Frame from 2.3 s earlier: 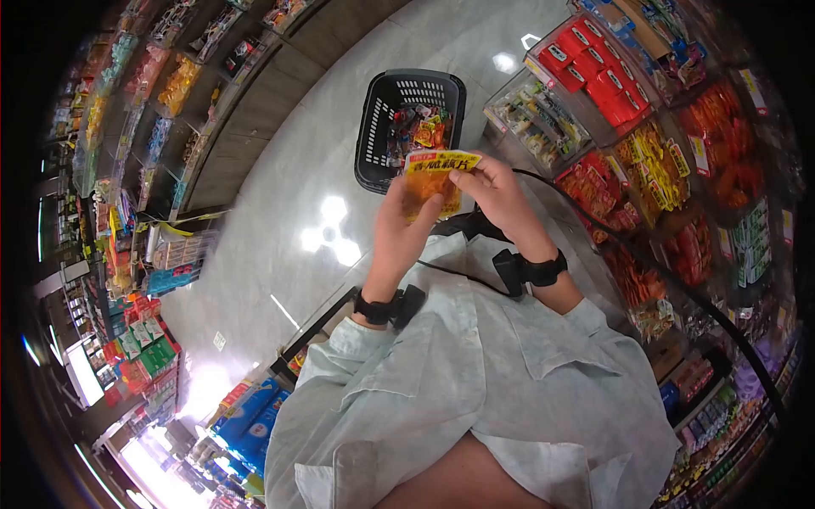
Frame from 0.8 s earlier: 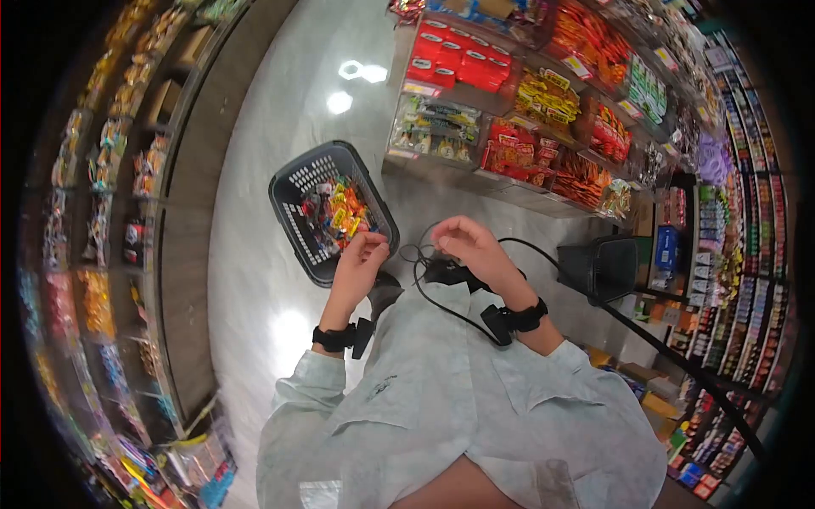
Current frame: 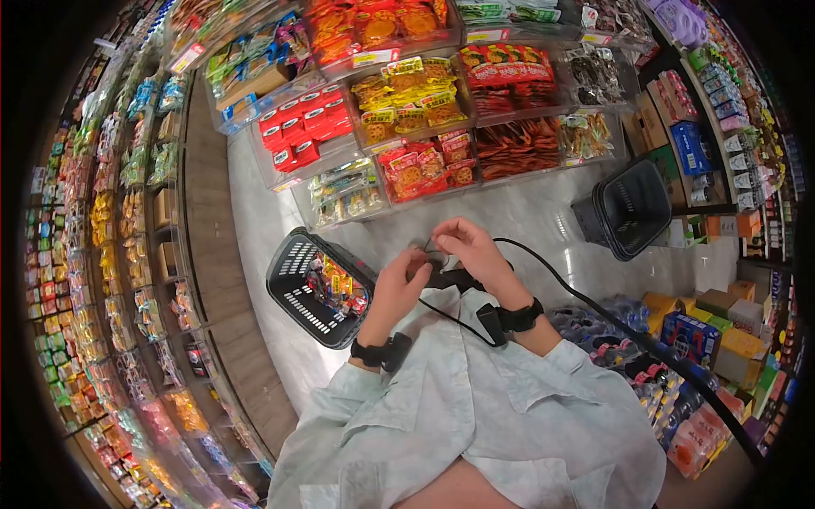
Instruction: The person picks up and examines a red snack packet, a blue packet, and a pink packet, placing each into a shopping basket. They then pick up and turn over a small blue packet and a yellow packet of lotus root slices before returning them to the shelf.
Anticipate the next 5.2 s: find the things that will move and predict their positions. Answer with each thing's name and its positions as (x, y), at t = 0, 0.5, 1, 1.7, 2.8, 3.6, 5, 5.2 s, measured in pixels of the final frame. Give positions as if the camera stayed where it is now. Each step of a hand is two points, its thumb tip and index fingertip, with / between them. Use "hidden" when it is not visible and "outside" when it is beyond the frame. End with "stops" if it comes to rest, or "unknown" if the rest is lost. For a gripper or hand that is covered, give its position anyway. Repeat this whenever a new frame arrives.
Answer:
yellow lotus root snack packet: hidden hidden hidden (428, 141) (501, 167) (442, 233) (368, 310) (335, 312)
left hand: (426, 265)/(424, 257) (448, 144)/(447, 142) (395, 91)/(398, 90) (432, 65)/(437, 73) (485, 125)/(471, 116) (495, 269)/(477, 269) (316, 403)/(311, 406) (291, 389)/(287, 385)
right hand: (441, 239)/(435, 234) (486, 133)/(482, 131) (486, 101)/(481, 99) (470, 66)/(465, 74) (491, 126)/(494, 108) (503, 265)/(486, 238) (306, 394)/(311, 390) (279, 376)/(278, 364)

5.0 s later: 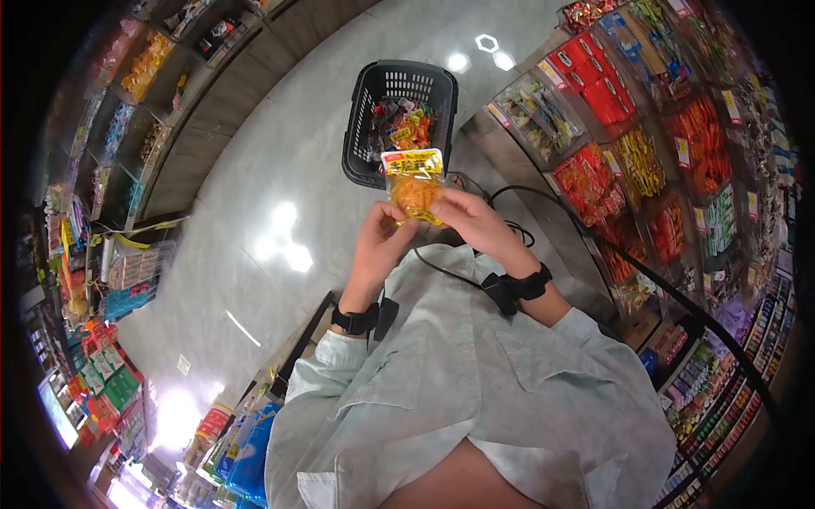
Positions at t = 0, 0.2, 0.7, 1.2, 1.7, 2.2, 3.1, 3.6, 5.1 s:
yellow lotus root snack packet: (415, 186) (392, 153) (416, 128) (416, 128) (416, 128) hidden hidden hidden hidden
left hand: (414, 223)/(403, 219) (425, 183)/(419, 172) (471, 136)/(465, 125) (471, 166)/(460, 133) (485, 233)/(492, 208) (577, 287)/(588, 262) (637, 258)/(635, 251) (656, 200)/(653, 195) (624, 189)/(624, 181)
right hand: (434, 207)/(425, 207) (450, 162)/(439, 146) (482, 118)/(465, 111) (466, 129)/(456, 127) (484, 206)/(482, 202) (595, 280)/(591, 268) (656, 290)/(653, 283) (658, 203)/(657, 200) (656, 214)/(655, 211)

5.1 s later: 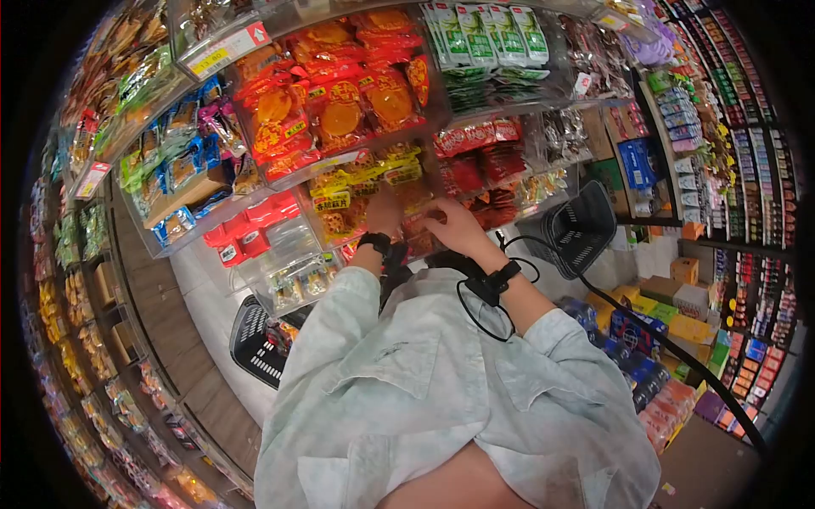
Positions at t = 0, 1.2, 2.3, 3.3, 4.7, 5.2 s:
yellow lotus root snack packet: hidden (420, 307) (390, 399) (285, 385) (285, 385) hidden
left hand: (395, 200)/(387, 190) (489, 382)/(481, 373) (414, 505)/(406, 498) (311, 470)/(301, 462) (360, 476)/(357, 472) (445, 429)/(444, 426)
right hand: (427, 223)/(426, 210) (518, 360)/(514, 357) (422, 490)/(418, 485) (313, 474)/(305, 470) (366, 488)/(362, 480) (454, 435)/(451, 427)

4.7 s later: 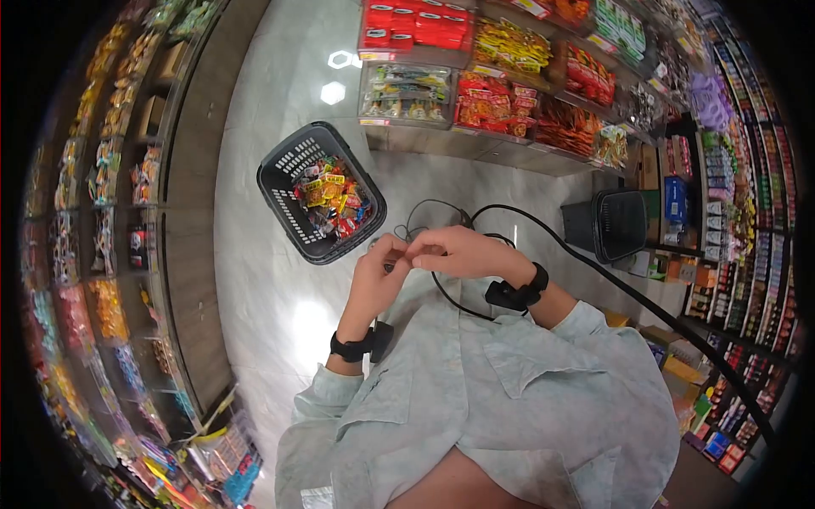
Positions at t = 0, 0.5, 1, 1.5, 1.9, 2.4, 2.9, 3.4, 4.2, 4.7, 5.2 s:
yellow lotus root snack packet: hidden hidden hidden hidden hidden hidden hidden hidden (619, 88) (624, 150) (597, 172)
left hand: (407, 258)/(406, 251) (546, 218)/(547, 213) (597, 197)/(594, 192) (590, 119)/(591, 116) (518, 67)/(516, 64) (510, 33)/(492, 20) (494, 35)/(483, 30) (493, 24)/(490, 29) (609, 83)/(611, 101) (623, 175)/(618, 171) (605, 198)/(600, 197)
right hand: (419, 264)/(413, 258) (561, 217)/(551, 220) (603, 202)/(595, 202) (603, 128)/(594, 123) (587, 101)/(588, 106) (609, 88)/(607, 91) (608, 79)/(605, 82) (596, 86)/(594, 89) (628, 111)/(623, 105) (640, 174)/(638, 161) (610, 198)/(605, 180)

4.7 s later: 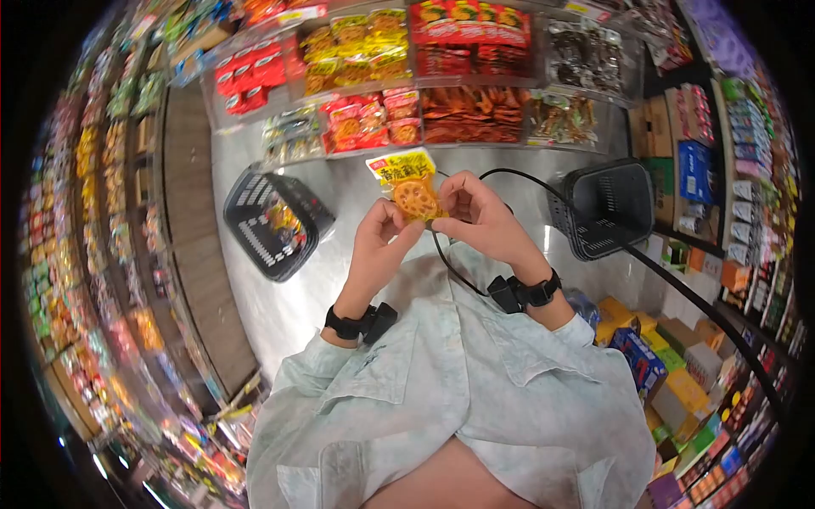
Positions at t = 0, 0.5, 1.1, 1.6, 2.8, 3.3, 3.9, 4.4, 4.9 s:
yellow lotus root snack packet: (409, 187) (350, 243) (256, 328) (236, 346) hidden hidden hidden hidden hidden
left hand: (417, 226)/(400, 224) (367, 274)/(349, 279) (271, 347)/(260, 348) (248, 356)/(241, 360) (188, 305)/(187, 301) (226, 342)/(224, 339) (262, 326)/(263, 318) (330, 278)/(333, 256) (341, 175)/(355, 166)
right hand: (436, 225)/(440, 198) (381, 271)/(372, 245) (271, 346)/(261, 327) (247, 354)/(239, 339) (186, 303)/(184, 296) (223, 343)/(222, 337) (264, 320)/(265, 315) (342, 253)/(342, 249) (368, 173)/(369, 170)

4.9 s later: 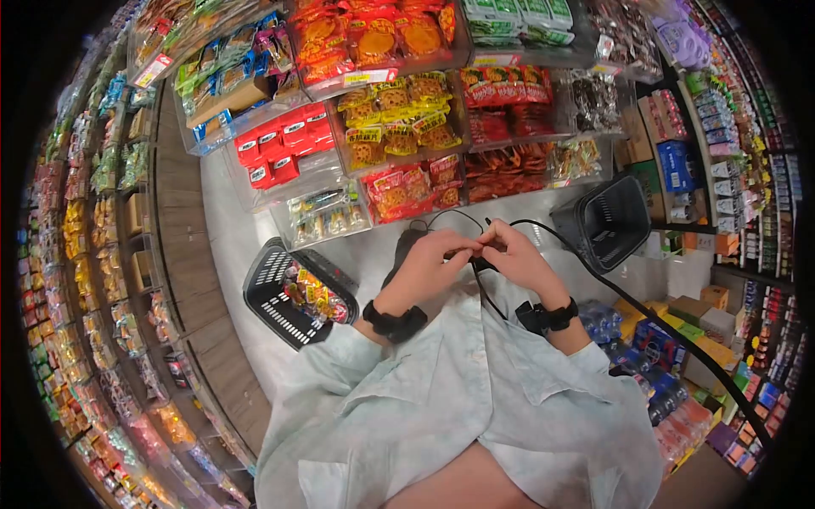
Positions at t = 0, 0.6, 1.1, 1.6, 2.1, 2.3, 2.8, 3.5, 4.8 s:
yellow lotus root snack packet: hidden hidden hidden (431, 118) (490, 153) (513, 165) (548, 220) (527, 294) (352, 462)
left hand: (469, 255)/(477, 245) (386, 159)/(383, 135) (386, 151)/(378, 136) (431, 140)/(418, 119) (464, 180)/(477, 150) (485, 191)/(504, 166) (538, 233)/(537, 192) (516, 314)/(506, 306) (352, 468)/(362, 464)
right hand: (485, 250)/(485, 246) (477, 196)/(479, 193) (506, 156)/(508, 153) (467, 141)/(470, 139) (473, 178)/(474, 167) (493, 188)/(495, 169) (549, 249)/(539, 235) (538, 310)/(524, 303) (367, 467)/(360, 459)

